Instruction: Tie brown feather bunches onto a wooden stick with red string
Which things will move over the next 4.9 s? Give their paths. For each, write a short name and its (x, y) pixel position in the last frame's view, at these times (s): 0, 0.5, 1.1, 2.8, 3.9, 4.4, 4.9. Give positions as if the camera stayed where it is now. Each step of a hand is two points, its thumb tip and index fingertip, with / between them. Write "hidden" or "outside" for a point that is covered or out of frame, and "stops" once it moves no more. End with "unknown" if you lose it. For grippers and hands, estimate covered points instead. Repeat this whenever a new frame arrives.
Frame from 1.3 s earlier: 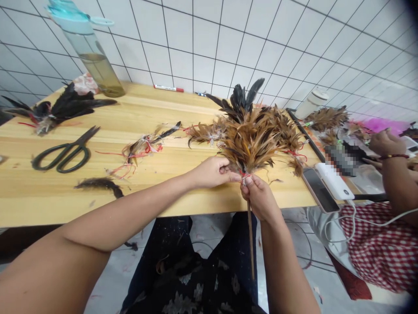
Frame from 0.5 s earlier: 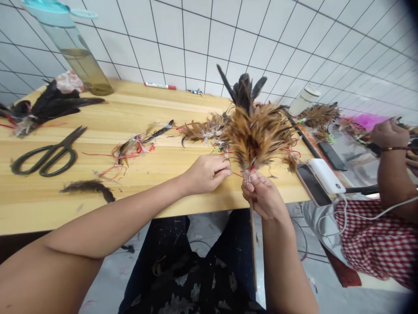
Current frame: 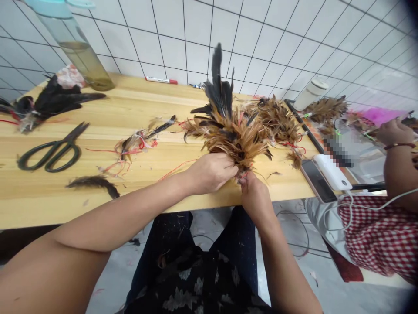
feather duster on wooden stick: (234, 140) (198, 182) (293, 127) (296, 127) (227, 128) (228, 127) (229, 125)
red string: (239, 179) (240, 180) (245, 164) hidden (230, 159) (237, 161) (234, 166)
left hand: (236, 172)/(230, 175) (244, 170)/(239, 174) (232, 167)/(226, 168) unknown
right hand: (245, 181)/(241, 179) (247, 192)/(241, 194) (276, 179)/(273, 196) (284, 193)/(275, 205) unknown

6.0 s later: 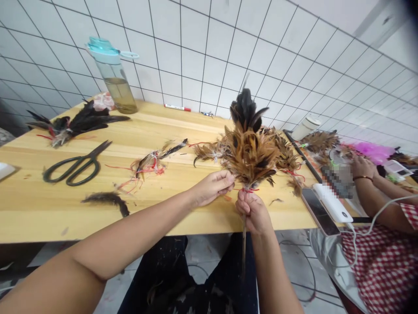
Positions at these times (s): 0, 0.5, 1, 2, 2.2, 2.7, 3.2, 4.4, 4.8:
feather duster on wooden stick: (250, 159) (247, 158) (249, 156) (237, 164) (230, 168) (224, 158) (224, 155) (234, 156) (237, 165)
red string: (243, 188) (245, 183) (246, 187) (244, 198) (243, 200) (229, 185) (228, 184) (239, 185) (251, 192)
left hand: (237, 178)/(229, 185) (241, 189)/(231, 197) (244, 185)/(230, 185) unknown
right hand: (244, 191)/(241, 200) (247, 185)/(242, 190) (249, 192)/(244, 195) (241, 196)/(244, 207) (241, 204)/(240, 213) (237, 197)/(234, 206) (232, 194)/(233, 204) (242, 193)/(240, 204) (248, 197)/(243, 194)

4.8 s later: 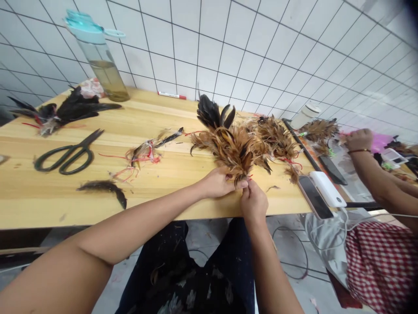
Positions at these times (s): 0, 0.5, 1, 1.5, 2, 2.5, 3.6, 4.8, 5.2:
feather duster on wooden stick: (235, 153) (231, 142) (245, 144) (258, 144) (249, 145) (237, 144) hidden hidden (259, 141)
brown feather bunch: (203, 139) (203, 139) (203, 139) (222, 135) (243, 147) (236, 157) (240, 157) hidden hidden
red string: (248, 178) (239, 175) (242, 171) (251, 171) (246, 173) (241, 175) hidden (246, 171) (247, 170)
left hand: (247, 186)/(243, 179) (238, 169)/(237, 172) (232, 165)/(226, 174) (210, 145)/(212, 143) (229, 150)/(236, 151) (237, 167)/(237, 168) (238, 169)/(239, 168) (234, 164)/(232, 172) (234, 161)/(231, 167)
right hand: (246, 183)/(241, 182) (235, 179)/(234, 190) (243, 175)/(241, 176) (254, 174)/(250, 174) (249, 173)/(247, 180) (239, 176)/(241, 185) unknown

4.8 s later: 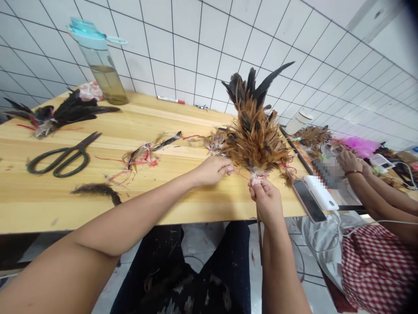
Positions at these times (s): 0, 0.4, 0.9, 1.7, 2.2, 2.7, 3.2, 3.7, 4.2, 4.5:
feather duster on wooden stick: hidden (254, 146) (214, 184) (252, 144) (201, 191) (251, 150) (238, 143) (225, 142) (257, 139) (276, 149)
red string: (242, 174) (242, 174) (243, 181) (253, 182) (246, 192) (252, 188) (237, 172) (224, 164) (242, 166) (267, 176)
left hand: (230, 168)/(228, 175) (230, 165)/(227, 171) (247, 169)/(241, 173) (246, 187)/(239, 193) (248, 190)/(246, 194) (253, 186)/(253, 180) (240, 166)/(234, 174) (221, 166)/(218, 170) (222, 160)/(224, 160) (209, 144)/(212, 145)

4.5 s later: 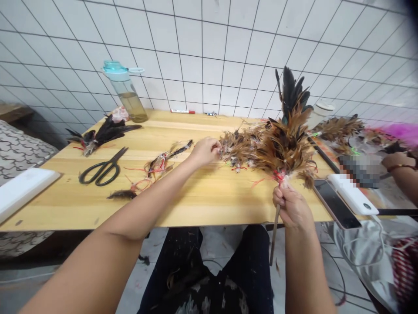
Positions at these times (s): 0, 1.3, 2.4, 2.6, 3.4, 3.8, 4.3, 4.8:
feather duster on wooden stick: (285, 148) (254, 153) (254, 153) (255, 153) (261, 148) (247, 155) (262, 156) (263, 156)
brown feather bunch: (230, 146) (249, 165) (250, 168) (250, 167) hidden hidden hidden hidden
red string: (277, 178) hidden hidden hidden (256, 182) (247, 190) (251, 190) (263, 191)
left hand: (217, 150)/(220, 150) (255, 180)/(255, 178) (256, 181)/(254, 181) (256, 181)/(254, 181) (253, 176)/(251, 170) (257, 193)/(253, 190) (251, 184)/(250, 185) (257, 193)/(253, 198)
right hand: (278, 182)/(282, 190) (256, 186)/(254, 193) unknown

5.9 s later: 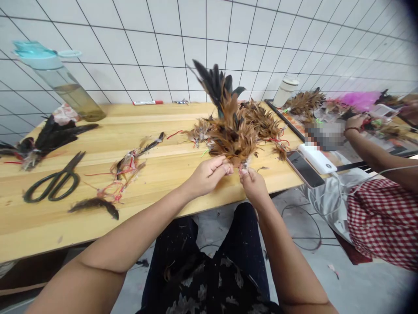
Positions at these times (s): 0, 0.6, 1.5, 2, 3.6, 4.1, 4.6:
feather duster on wooden stick: hidden (204, 179) (198, 165) (187, 167) (197, 122) (195, 115) (221, 95)
red string: (238, 167) (231, 178) (233, 183) (221, 180) hidden (206, 136) (222, 116)
left hand: (230, 166)/(229, 175) (232, 170)/(231, 176) (231, 179)/(230, 188) (219, 182)/(223, 189) (230, 150)/(236, 145) (176, 143)/(182, 135) (185, 150)/(187, 147)

